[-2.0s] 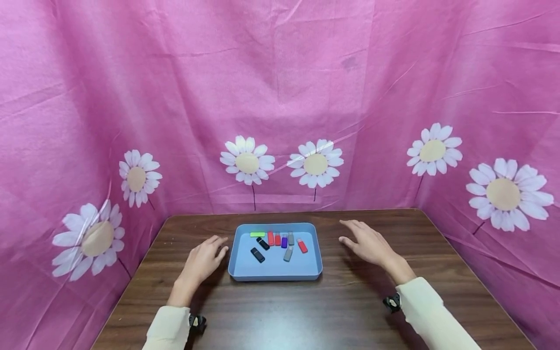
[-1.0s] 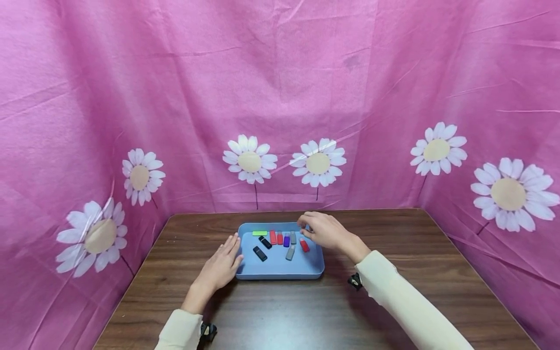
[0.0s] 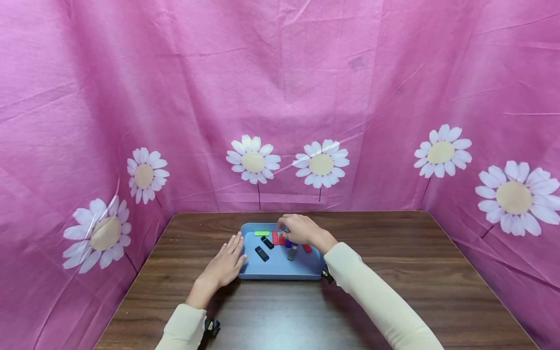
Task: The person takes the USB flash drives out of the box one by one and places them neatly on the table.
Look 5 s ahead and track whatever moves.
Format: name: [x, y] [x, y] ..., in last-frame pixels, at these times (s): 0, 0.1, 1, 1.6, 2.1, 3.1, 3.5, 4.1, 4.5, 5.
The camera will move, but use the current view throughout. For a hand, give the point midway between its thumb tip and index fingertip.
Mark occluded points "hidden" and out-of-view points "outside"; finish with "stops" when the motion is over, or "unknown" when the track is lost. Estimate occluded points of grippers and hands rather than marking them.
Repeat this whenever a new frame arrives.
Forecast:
red USB flash drive: [282, 240] [282, 240] [281, 239] [283, 238] [283, 238] [291, 235] [298, 233] [309, 230] [314, 228] [321, 226]
right hand: [284, 234] [283, 234] [285, 242] [286, 243] [286, 243] [293, 237] [300, 236] [311, 232] [317, 230] [323, 229]

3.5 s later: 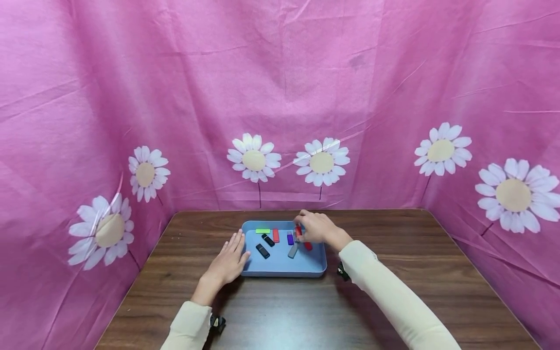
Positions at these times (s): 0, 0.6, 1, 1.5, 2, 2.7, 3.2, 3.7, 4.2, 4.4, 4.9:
red USB flash drive: [299, 231] [310, 228] [315, 226] [321, 225] [329, 223] [334, 222] [333, 221] [333, 224] stops
right hand: [301, 234] [312, 231] [318, 228] [324, 227] [332, 224] [338, 224] [337, 223] [338, 226] [338, 230] stops

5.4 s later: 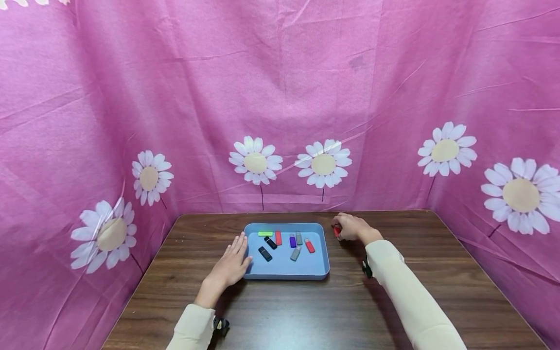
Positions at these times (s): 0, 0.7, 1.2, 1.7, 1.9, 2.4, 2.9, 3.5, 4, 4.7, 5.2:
right hand: [342, 234] [343, 231] [337, 226] [324, 227] [317, 229] [305, 231] [300, 236] [294, 240] [293, 243] stops

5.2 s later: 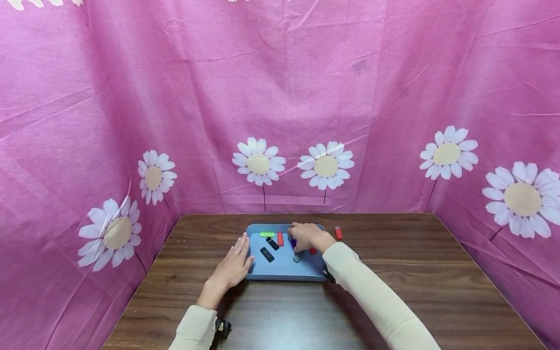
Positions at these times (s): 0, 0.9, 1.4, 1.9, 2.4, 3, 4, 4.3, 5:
purple USB flash drive: [294, 242] [295, 240] [296, 238] [299, 235] [304, 234] [314, 228] [333, 224] [338, 225] [347, 224]
right hand: [296, 247] [298, 245] [298, 243] [303, 241] [307, 238] [318, 232] [335, 226] [341, 228] [352, 228]

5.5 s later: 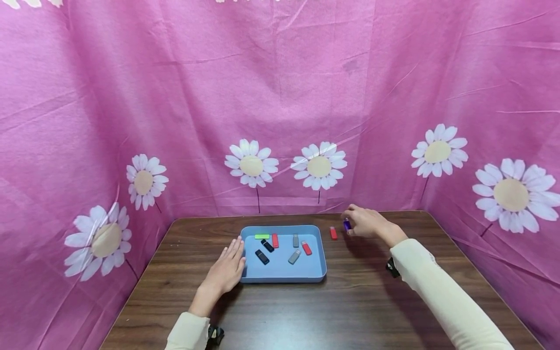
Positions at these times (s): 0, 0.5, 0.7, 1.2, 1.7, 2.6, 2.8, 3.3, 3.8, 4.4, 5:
right hand: [351, 227] [353, 228] [354, 230] [352, 232] [349, 234] [350, 235] [351, 235] [350, 233] [342, 229] [324, 229] [310, 240]

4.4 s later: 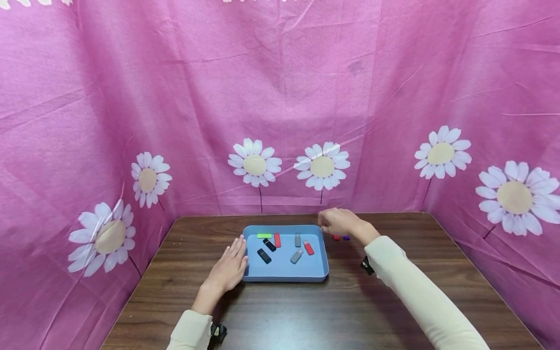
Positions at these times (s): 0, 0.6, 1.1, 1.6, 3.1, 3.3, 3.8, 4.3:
right hand: [327, 230] [312, 240] [315, 244] [316, 248] [311, 250] [311, 251] [309, 250] [311, 244]

